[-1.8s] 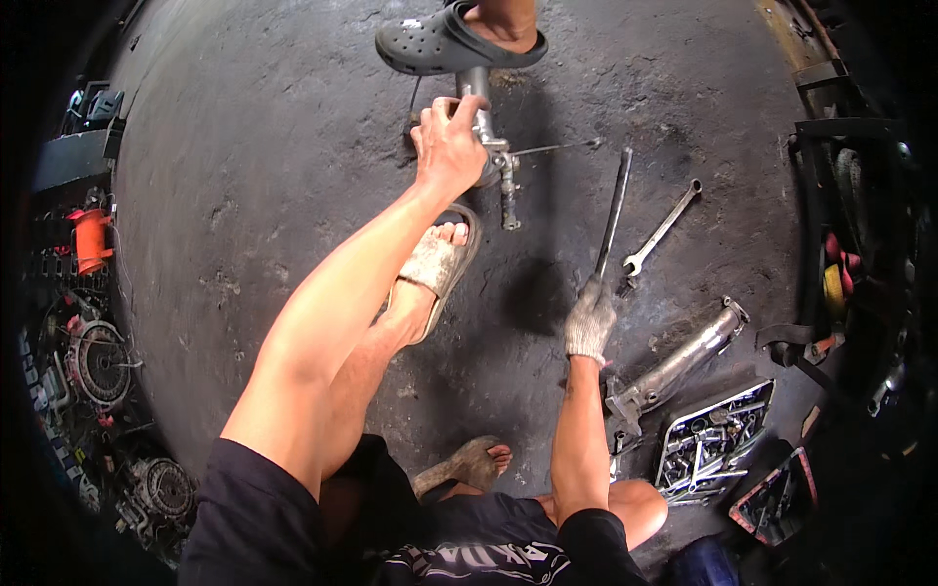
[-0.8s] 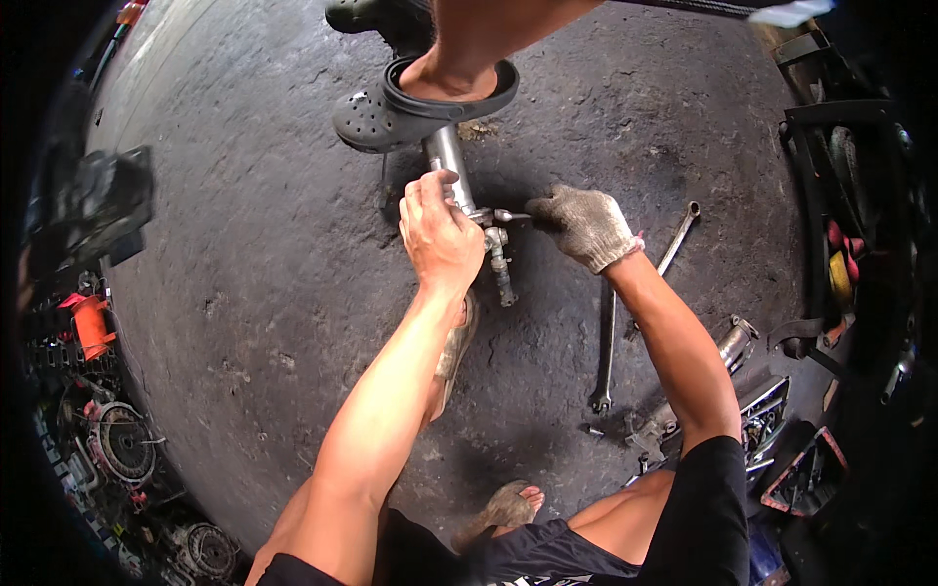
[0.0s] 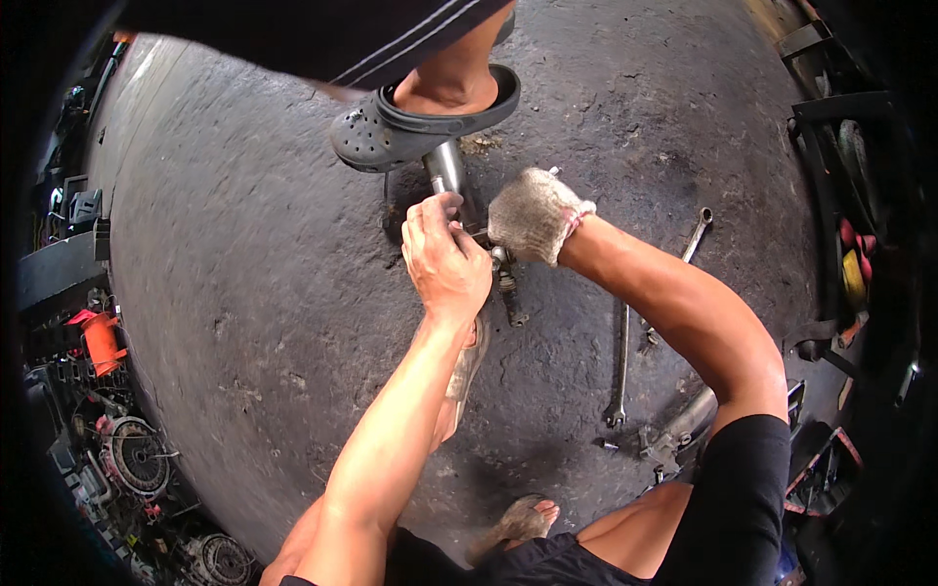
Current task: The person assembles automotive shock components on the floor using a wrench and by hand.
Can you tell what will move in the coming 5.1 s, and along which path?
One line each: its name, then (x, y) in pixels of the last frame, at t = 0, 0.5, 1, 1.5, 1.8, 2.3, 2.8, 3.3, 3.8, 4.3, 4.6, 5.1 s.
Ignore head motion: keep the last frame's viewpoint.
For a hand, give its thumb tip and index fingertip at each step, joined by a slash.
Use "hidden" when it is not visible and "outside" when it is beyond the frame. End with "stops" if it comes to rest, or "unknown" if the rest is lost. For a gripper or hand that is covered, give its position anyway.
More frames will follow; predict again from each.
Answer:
long steel breaker bar: (621, 343) (621, 343) (621, 343) (642, 342) (813, 491) (592, 287) (627, 268) (631, 295) (635, 320) (589, 376) stops
small combination wrench: (484, 234) (497, 238) (541, 225) (541, 225) (541, 225) (541, 225) (541, 225) (541, 225) (541, 225) (688, 379) (680, 387) (649, 314)
left hand: (447, 231)/(452, 201) (447, 232)/(451, 203) (441, 226)/(444, 200) (453, 204)/(449, 184) (440, 206)/(421, 197) (439, 192)/(425, 177) (477, 195)/(444, 162) (442, 201)/(423, 180) (456, 201)/(451, 173) (466, 207)/(477, 186) (459, 221)/(470, 205) (452, 226)/(460, 207)
right hand: (518, 237)/(522, 233) (520, 249)/(523, 242) (588, 303)/(601, 270) (651, 382)/(652, 378) (649, 516)/(653, 444) (612, 323)/(614, 326) (637, 281)/(638, 279) (674, 281)/(669, 269) (639, 382)/(648, 374) (696, 361)/(697, 355) (687, 373)/(688, 356) (652, 328)/(645, 312)

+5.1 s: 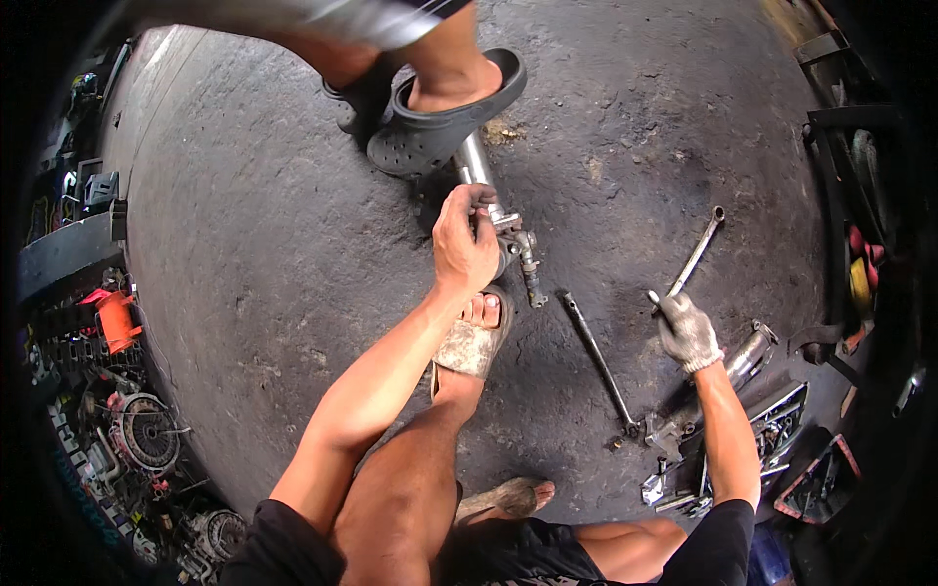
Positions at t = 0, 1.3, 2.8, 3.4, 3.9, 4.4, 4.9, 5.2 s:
small combination wrench: (658, 303) (539, 224) (533, 227) (535, 224) (535, 223) (539, 223) (545, 222) (555, 222)
left hand: (478, 213)/(487, 196) (485, 215)/(495, 199) (484, 211)/(496, 201) (484, 208)/(495, 203) (486, 210)/(497, 203) (502, 178)/(505, 170) (504, 220)/(505, 198) (509, 220)/(511, 206)
right hand: (661, 318)/(655, 303) (566, 231)/(547, 222) (548, 232)/(543, 226) (551, 238)/(549, 232) (556, 226)/(548, 220) (566, 229)/(561, 224) (567, 225)/(568, 223) (574, 222)/(575, 214)

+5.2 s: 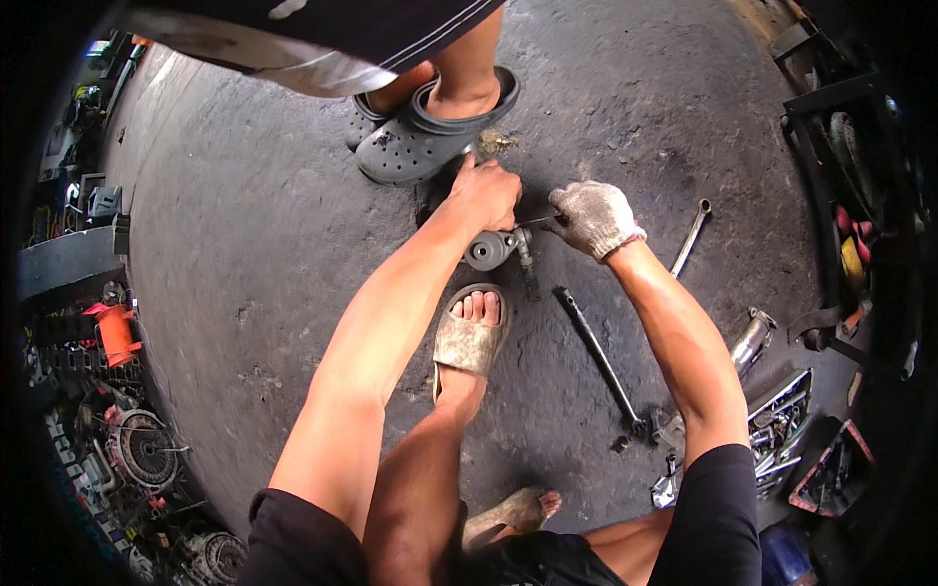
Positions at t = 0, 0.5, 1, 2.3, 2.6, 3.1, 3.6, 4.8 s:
long steel breaker bar: (602, 359) (602, 357) (625, 358) (595, 299) (598, 296) (604, 292) (613, 333) (613, 333)
small combination wrench: (547, 220) (560, 222) (560, 222) (560, 222) (560, 222) (560, 222) (560, 222) (527, 217)
left hand: (503, 222)/(505, 209) (500, 210)/(505, 205) (515, 232)/(514, 210) (497, 193)/(488, 156) (491, 191)/(473, 148) (486, 196)/(487, 149) (506, 210)/(501, 161) (462, 219)/(465, 181)
right hand: (565, 219)/(566, 213) (608, 389)/(620, 371) (616, 399)/(622, 392) (596, 339)/(592, 341) (670, 370)/(706, 349) (600, 337)/(606, 336) (613, 278)/(624, 261) (563, 220)/(558, 212)

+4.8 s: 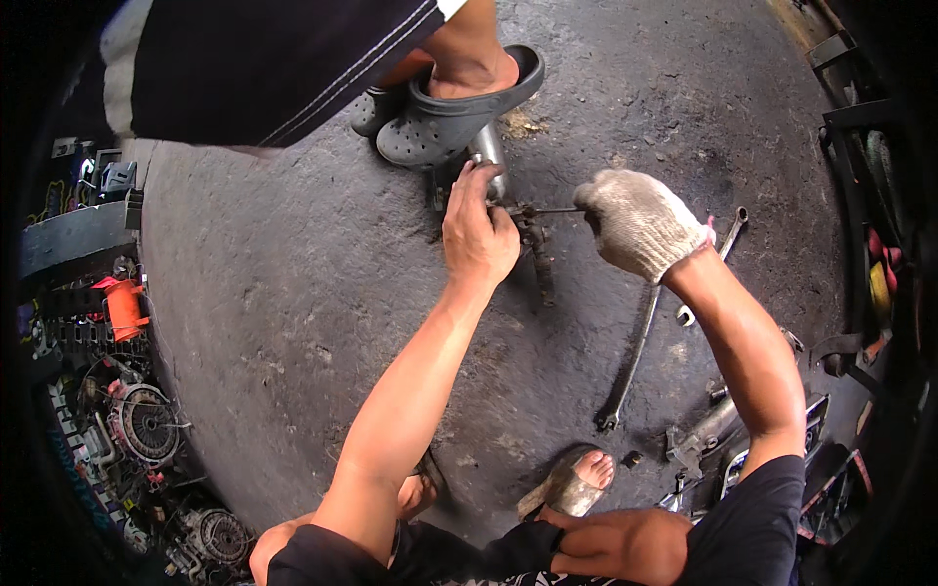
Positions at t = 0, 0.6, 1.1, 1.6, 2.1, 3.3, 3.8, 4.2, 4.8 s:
steel cylinder assembly with valve and flanges: (485, 151) (489, 147) (485, 142) (492, 139) (479, 199) (469, 283) stops
long steel breaker bar: (639, 344) (639, 344) (639, 344) (639, 344) (639, 344) (639, 344) (639, 344) (639, 344) (695, 358)
small combination wrench: (560, 209) (577, 218) (580, 211) (583, 205) (587, 196) (546, 268) (550, 272) (557, 287) (557, 287)
left hand: (487, 207)/(493, 165) (518, 186)/(503, 177) (513, 191)/(484, 179) (502, 186)/(490, 177) (528, 234)/(503, 231) (497, 294)/(475, 256) (497, 294)/(478, 255) (480, 312)/(471, 253) (487, 309)/(481, 253)
right hand: (601, 217)/(595, 207) (534, 267)/(557, 270) (514, 260)/(518, 266) (532, 238)/(533, 245) (606, 225)/(617, 209) (596, 294)/(591, 262) (602, 270)/(602, 241) (628, 397)/(658, 379) (625, 497)/(638, 469)

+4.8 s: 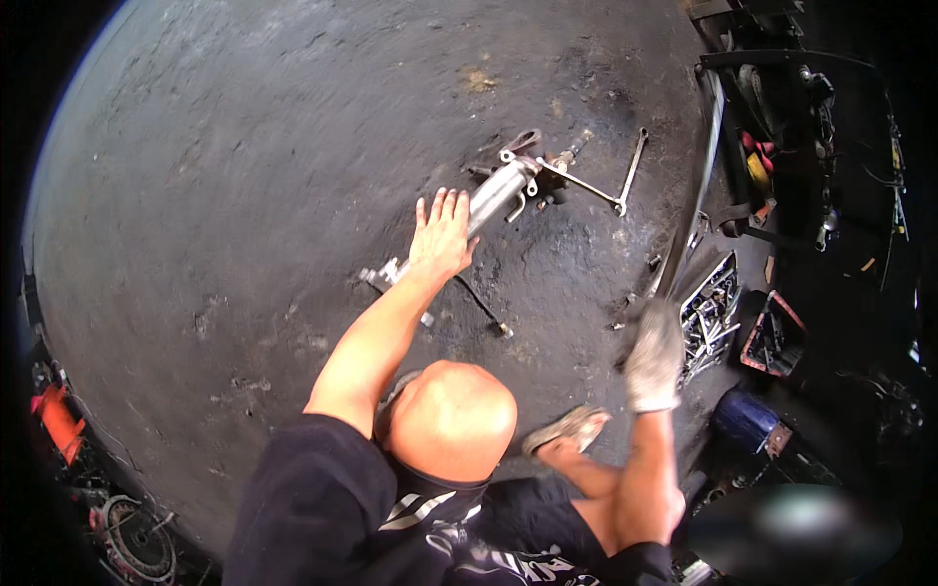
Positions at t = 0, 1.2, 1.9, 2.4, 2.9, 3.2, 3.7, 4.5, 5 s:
long steel breaker bar: (696, 205) (645, 241) (604, 249) stops
left hand: (474, 240)/(461, 193) (500, 238)/(479, 190) (481, 239)/(462, 195) stops
right hand: (666, 312)/(653, 305) (619, 294)/(626, 292) (568, 210)/(570, 204) (576, 205)/(575, 197) (578, 201)/(582, 204) (559, 210)/(561, 212) (575, 217)/(563, 217) (558, 213)/(554, 207) (546, 219)/(546, 217)

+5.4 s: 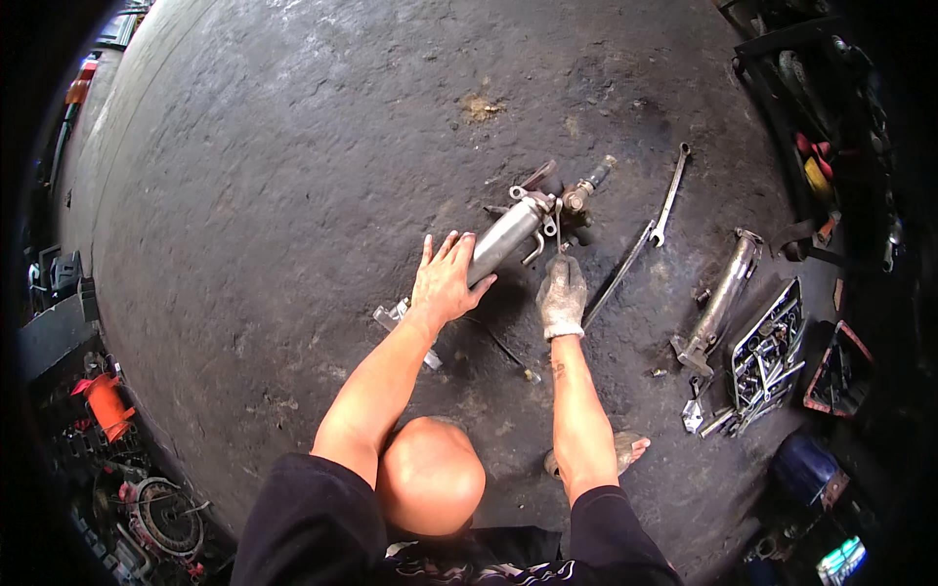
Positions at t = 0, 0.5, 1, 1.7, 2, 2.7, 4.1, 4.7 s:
small combination wrench: (558, 230) (565, 226) (568, 238) (561, 222) (534, 219) (546, 232) (552, 218) (574, 225)
right hand: (559, 263)/(553, 264) (574, 257)/(576, 255) (569, 266)/(577, 250) (550, 255)/(559, 215) (521, 239)/(543, 225) (529, 267)/(553, 244) (570, 245)/(565, 219) (589, 248)/(588, 230)

